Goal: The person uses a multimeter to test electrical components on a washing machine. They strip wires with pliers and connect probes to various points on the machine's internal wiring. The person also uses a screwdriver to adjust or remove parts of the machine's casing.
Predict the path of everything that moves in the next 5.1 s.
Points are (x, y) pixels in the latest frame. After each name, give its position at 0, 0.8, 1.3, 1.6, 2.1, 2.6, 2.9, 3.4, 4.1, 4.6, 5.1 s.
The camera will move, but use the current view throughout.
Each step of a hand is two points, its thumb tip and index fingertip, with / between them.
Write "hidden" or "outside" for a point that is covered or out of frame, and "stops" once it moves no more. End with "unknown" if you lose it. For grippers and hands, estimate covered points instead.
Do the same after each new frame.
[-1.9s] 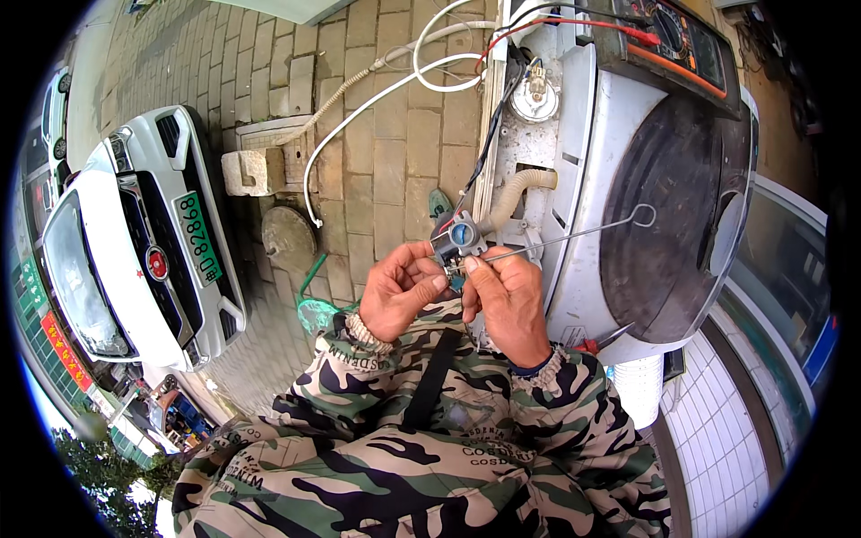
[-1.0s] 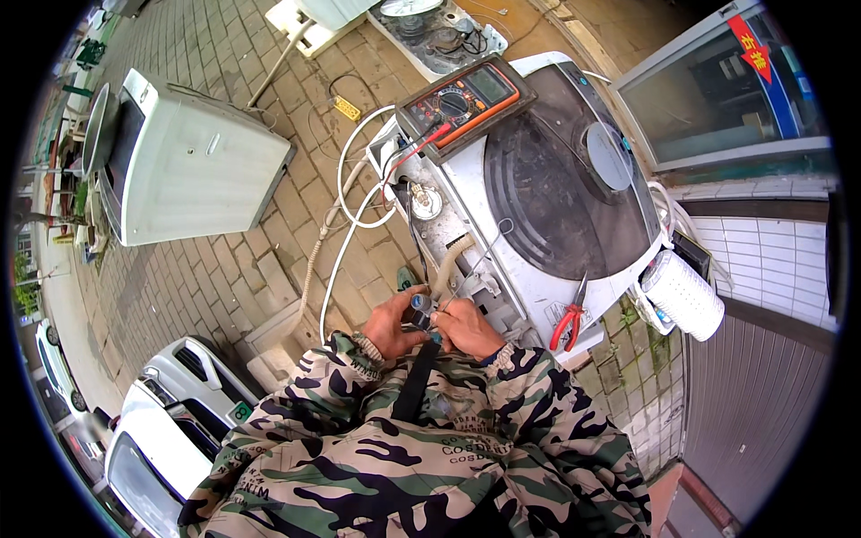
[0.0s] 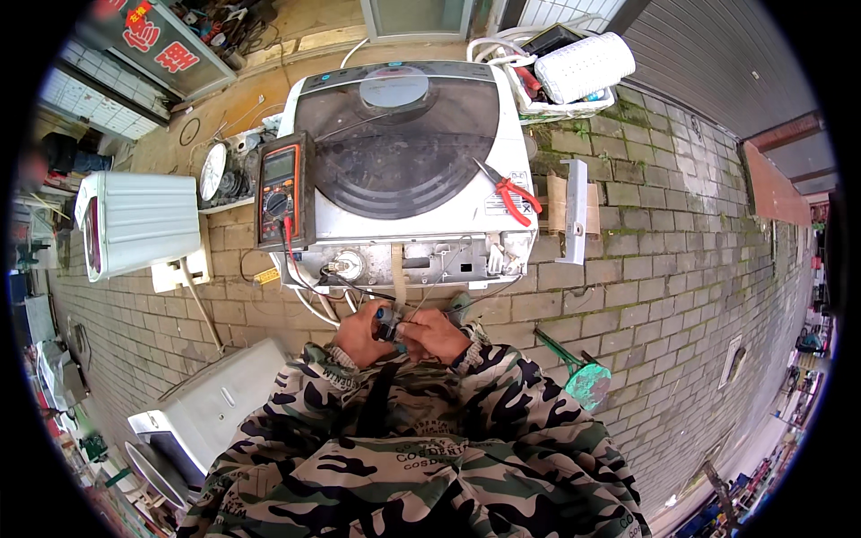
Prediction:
thin metal rod with looped end: (428, 291) (433, 286) (443, 278) (442, 281) (443, 286) (442, 293) (445, 293) (434, 306) (428, 324) (423, 319) (422, 315)
left hand: (393, 345)/(387, 303) (394, 350)/(381, 311) (403, 336)/(393, 293) (399, 337)/(391, 295) (399, 341)/(391, 304) (397, 345)/(389, 310) (401, 345)/(396, 306) (391, 342)/(396, 299) (374, 346)/(393, 306) (381, 340)/(393, 298) (381, 335)/(392, 297)
right hand: (400, 327)/(407, 341) (400, 323)/(407, 339) (412, 303)/(414, 317) (412, 305)/(417, 320) (413, 308)/(416, 325) (409, 346)/(416, 329) (418, 344)/(421, 335) (408, 330)/(410, 334) (397, 336)/(399, 339) (397, 349)/(403, 334) (397, 349)/(401, 334)

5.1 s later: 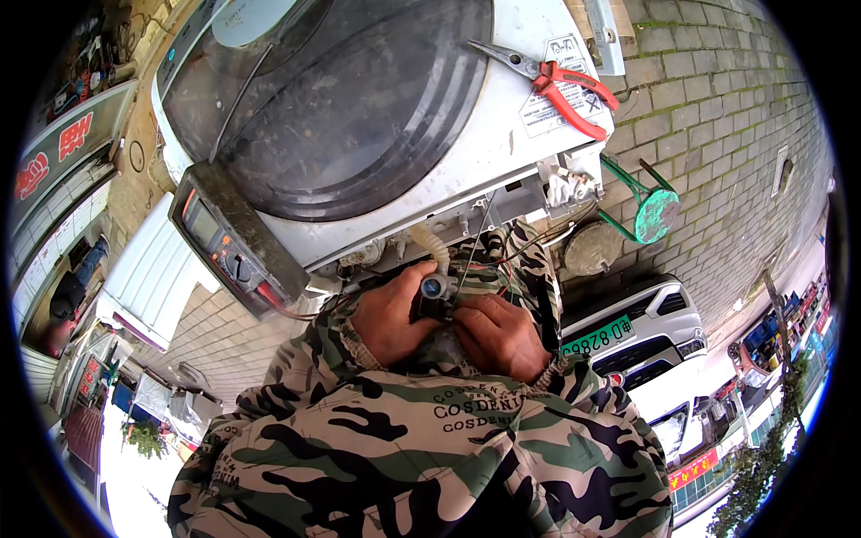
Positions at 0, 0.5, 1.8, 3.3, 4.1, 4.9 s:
grey water inlet valve with blue opening: (435, 295) (433, 294) (435, 294) (422, 272) stops
thin metal rod with looped end: (472, 250) (471, 255) (472, 253) (489, 233) stops
red-handled needle-nose pliers: (549, 79) (549, 79) (549, 79) (480, 317) stops
left hand: (439, 321)/(430, 265) (444, 322)/(429, 259) (442, 321)/(427, 266) (444, 309)/(426, 260) (448, 303)/(426, 255) (449, 302)/(431, 255)
right hand: (463, 330)/(460, 318) (464, 335)/(458, 317) (465, 335)/(470, 322) (490, 324)/(502, 306) (500, 332)/(523, 320) (497, 331)/(515, 318)

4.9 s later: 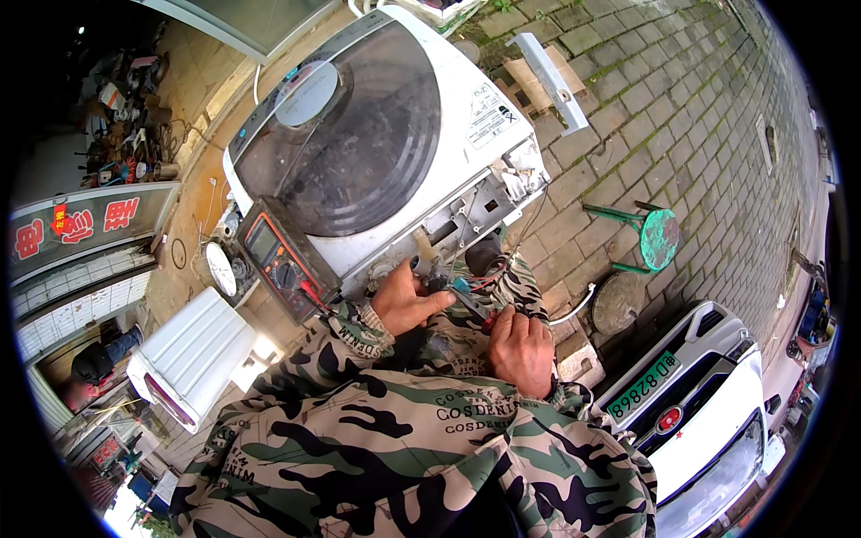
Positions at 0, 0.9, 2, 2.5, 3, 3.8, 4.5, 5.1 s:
grey water inlet valve with blue opening: (430, 276) (449, 303) (444, 322) (443, 328) (446, 331) (441, 309) (428, 286) (425, 272)
red-handled needle-nose pliers: (486, 316) (486, 261) (498, 290) (500, 295) (501, 300) (495, 278) (527, 265) (491, 318)
left hand: (452, 294)/(435, 269) (475, 319)/(436, 289) (456, 342)/(434, 301) (454, 344)/(434, 306) (458, 351)/(437, 311) (459, 332)/(436, 292) (445, 305)/(422, 286) (439, 290)/(433, 271)
right hand: (502, 323)/(514, 306) (471, 286)/(483, 276) (469, 309)/(476, 297) (471, 306)/(475, 297) (474, 315)/(479, 302) (468, 299)/(474, 288) (508, 269)/(516, 265) (495, 319)/(504, 317)

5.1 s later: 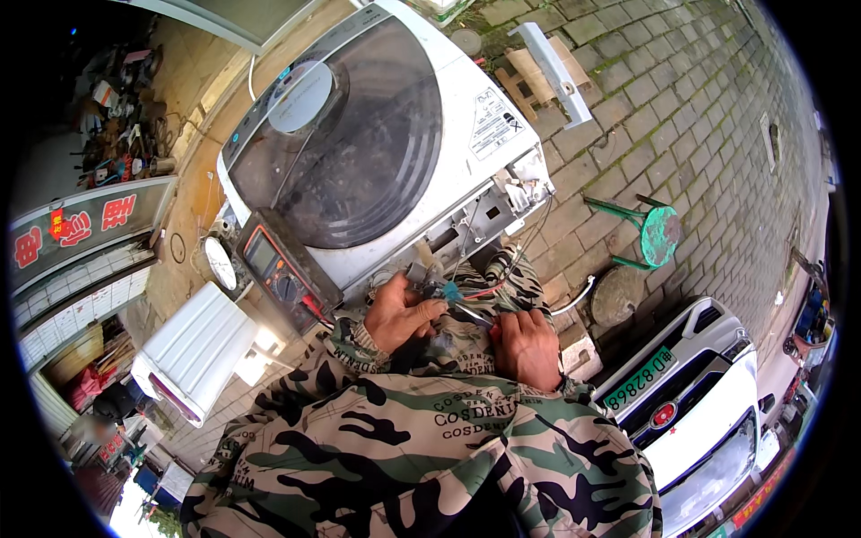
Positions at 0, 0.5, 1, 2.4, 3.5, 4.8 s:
grey water inlet valve with blue opening: (425, 282) (428, 281) (428, 282) (443, 288) stops
red-handled needle-nose pliers: (490, 324) (486, 319) (488, 319) (489, 318) (494, 318) (526, 303)
wire with teal connector: (451, 292) (455, 289) (457, 289) (458, 286) (461, 289) (512, 268)
left hand: (439, 303)/(434, 280) (444, 304)/(436, 278) (446, 304)/(436, 278) (461, 293)/(455, 279) (455, 293)/(457, 282) (458, 285)/(449, 281)
right hand: (494, 329)/(503, 326) (489, 323)/(499, 320) (491, 322)/(502, 317) (491, 322)/(501, 315) (498, 319)/(506, 312) (519, 309)/(528, 304)

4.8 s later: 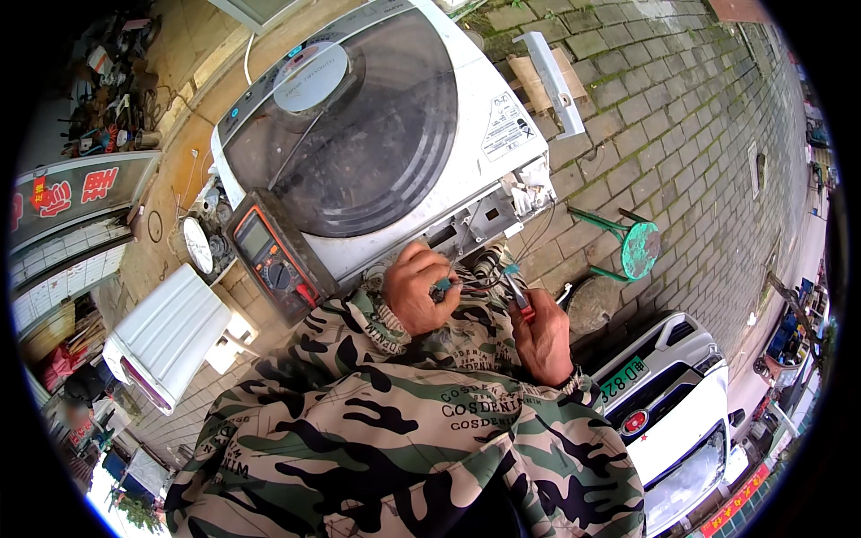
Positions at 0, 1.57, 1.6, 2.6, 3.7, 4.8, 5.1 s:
grey water inlet valve with blue opening: (439, 286) (448, 290) (446, 290) (447, 303) (450, 309) stops
thin metal rod with looped end: (470, 230) (470, 230) (470, 230) (462, 271) (466, 261) stops
red-handled needle-nose pliers: (522, 304) (493, 296) (492, 303) (482, 244) (490, 273) stops
wire with teal connector: (510, 269) (489, 228) stops
left hand: (455, 282)/(447, 278) (457, 293)/(450, 271) (457, 294)/(450, 272) (465, 318)/(446, 276) (454, 326)/(443, 295) (450, 317)/(447, 293) (468, 327)/(454, 289)
right hand: (514, 309)/(524, 304) (493, 315)/(501, 309) (492, 319)/(499, 313) (459, 267)/(468, 266) (460, 288)/(470, 282) stops

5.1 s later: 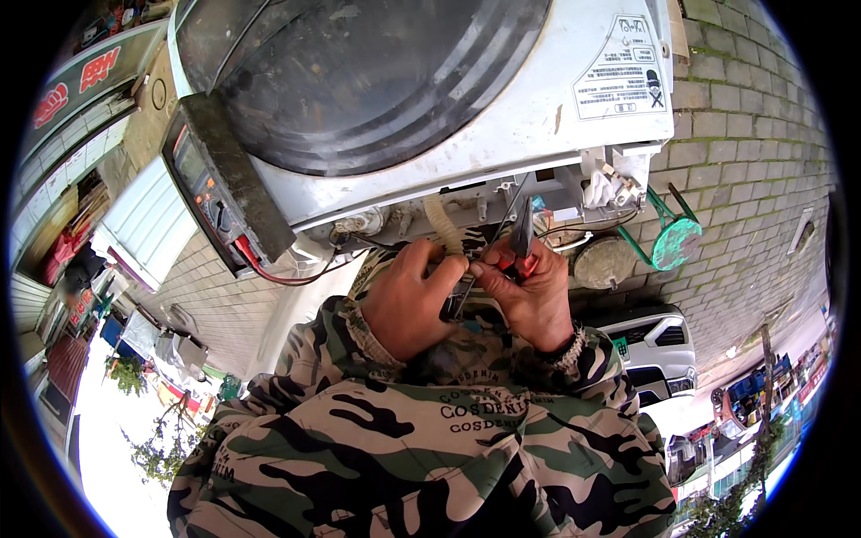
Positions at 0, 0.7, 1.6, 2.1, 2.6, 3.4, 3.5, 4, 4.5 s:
grey water inlet valve with blue opening: (455, 289) (458, 267) (457, 258) stops
thin metal rod with looped end: (492, 242) (491, 232) (512, 199) stops
red-handled needle-nose pliers: (522, 256) (517, 223) (494, 307) (491, 303) stops
left hand: (464, 312)/(462, 262) (463, 303)/(458, 241) (463, 293)/(456, 235) (461, 288)/(460, 236) (464, 288)/(467, 238) (468, 291)/(475, 238) (466, 294)/(475, 242) stops
right hand: (475, 267)/(491, 266) (478, 242)/(486, 244) (502, 314)/(513, 306) (494, 307)/(504, 301) (493, 310)/(506, 301) (500, 304)/(514, 304) (498, 302)/(513, 299) (488, 296)/(502, 294) (495, 300)/(508, 296)

